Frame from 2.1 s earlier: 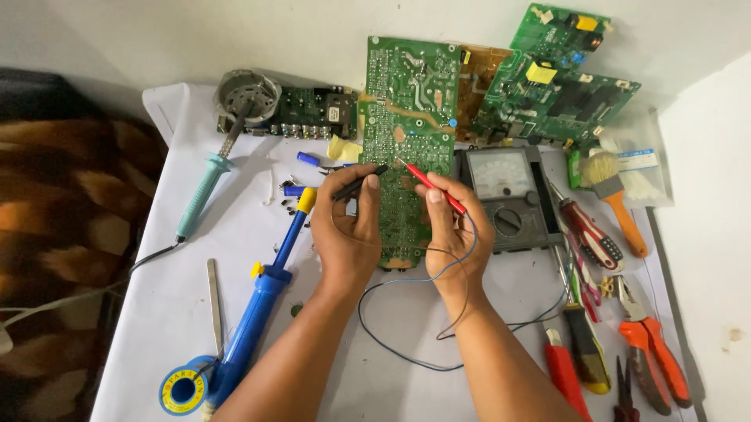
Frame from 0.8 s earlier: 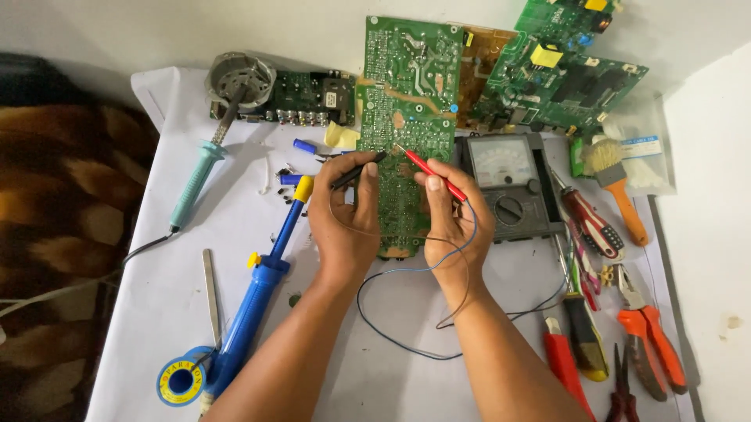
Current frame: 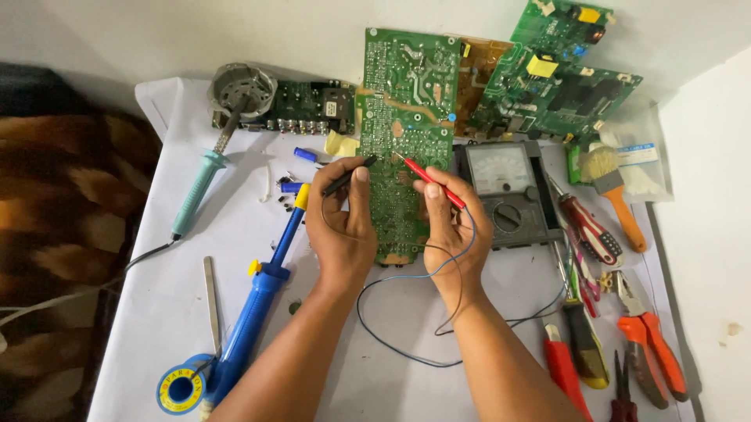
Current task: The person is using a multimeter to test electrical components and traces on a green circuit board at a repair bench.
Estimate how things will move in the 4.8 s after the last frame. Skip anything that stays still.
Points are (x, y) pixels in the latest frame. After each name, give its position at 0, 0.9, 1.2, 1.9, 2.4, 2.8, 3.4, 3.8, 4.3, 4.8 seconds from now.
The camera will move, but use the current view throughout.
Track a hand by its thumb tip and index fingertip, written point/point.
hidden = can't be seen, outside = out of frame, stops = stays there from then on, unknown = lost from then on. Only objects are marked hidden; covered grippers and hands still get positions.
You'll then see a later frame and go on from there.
left hand: (357, 171)/(351, 166) (361, 168)/(359, 163) (361, 168)/(360, 164) (362, 169)/(361, 165) (370, 172)/(361, 166) (372, 171)/(363, 166) stops

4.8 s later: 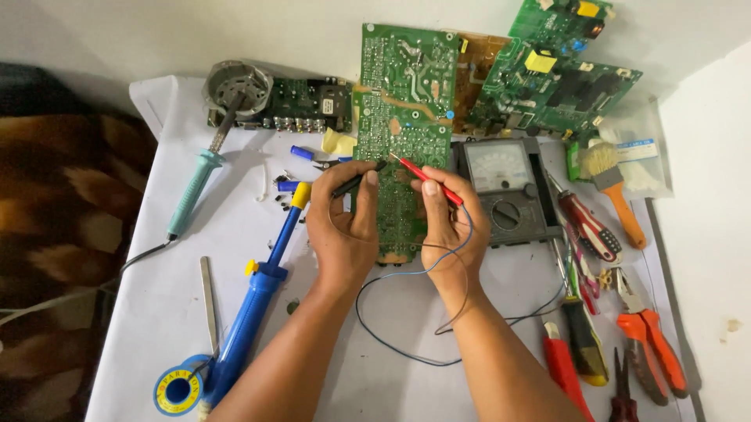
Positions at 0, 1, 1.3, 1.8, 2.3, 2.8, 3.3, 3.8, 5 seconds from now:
black multimeter probe: (358, 179) (362, 177) (363, 175) (372, 172) (373, 170) (376, 172) (380, 171) (380, 172) (373, 174)
left hand: (372, 174)/(363, 168) (376, 172)/(369, 156) (369, 172)/(368, 152) (382, 176)/(382, 152) (383, 176)/(382, 151) (386, 178)/(386, 153) (390, 178)/(390, 153) (389, 179)/(388, 153) (378, 175)/(384, 156)

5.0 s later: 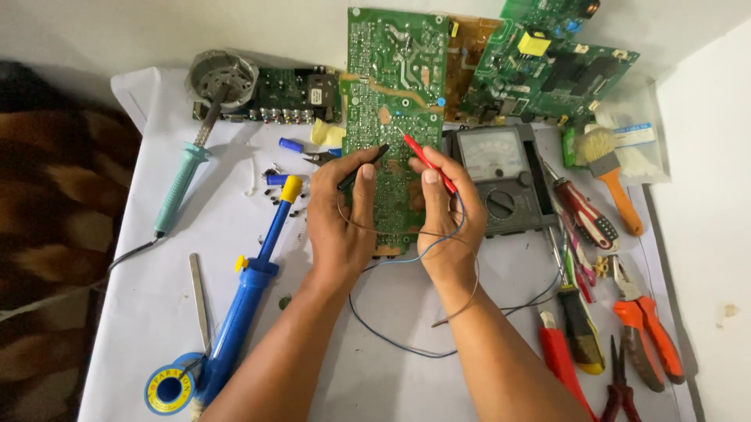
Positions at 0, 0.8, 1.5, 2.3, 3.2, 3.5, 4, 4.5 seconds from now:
red multimeter probe: (429, 164) (439, 189) stops
right hand: (428, 171)/(425, 151) (415, 177)/(430, 180) (422, 175)/(417, 167) (427, 179)/(421, 172) (421, 179)/(423, 171) (422, 180)/(422, 177) (422, 178)/(422, 170) (421, 175)/(423, 170)

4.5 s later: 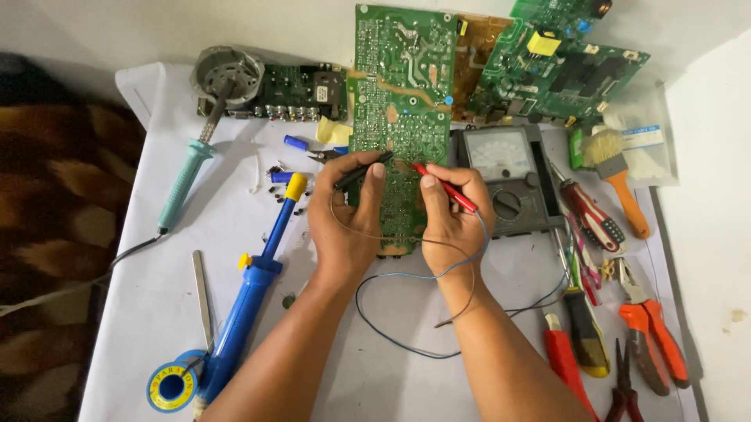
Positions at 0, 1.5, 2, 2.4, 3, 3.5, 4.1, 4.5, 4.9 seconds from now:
black multimeter probe: (363, 170) (360, 168) (353, 169) (353, 172) (352, 170) (352, 175) (353, 174) (345, 173) (349, 180)
left hand: (378, 165)/(370, 156) (375, 163)/(368, 157) (362, 163)/(358, 161) (362, 166)/(359, 163) (363, 165)/(359, 163) (359, 167)/(357, 166) (359, 168)/(359, 167) (351, 165)/(347, 165) (358, 173)/(349, 171)
right hand: (429, 173)/(430, 168) (433, 175)/(431, 169) (427, 180)/(424, 175) (426, 181)/(420, 176) (428, 180)/(421, 176) (425, 173)/(423, 168) (423, 173)/(421, 169) (428, 178)/(424, 177) (431, 190)/(425, 188)

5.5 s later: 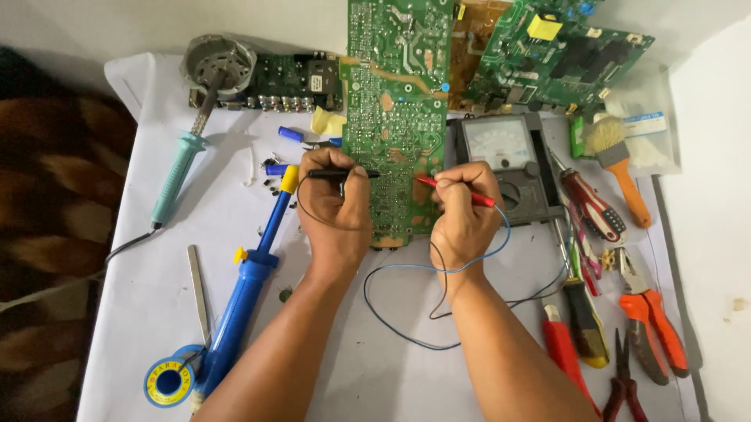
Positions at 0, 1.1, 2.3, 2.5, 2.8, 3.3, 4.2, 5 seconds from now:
red multimeter probe: (454, 190) (453, 188) (453, 187) (453, 184) (447, 181) (438, 179) (435, 180) (440, 176)
right hand: (442, 180)/(437, 180) (443, 177)/(438, 178) (441, 179)/(436, 179) (442, 176)/(439, 174) (435, 174)/(433, 169) (424, 169)/(423, 164) (422, 169)/(421, 165) (429, 167)/(429, 162)

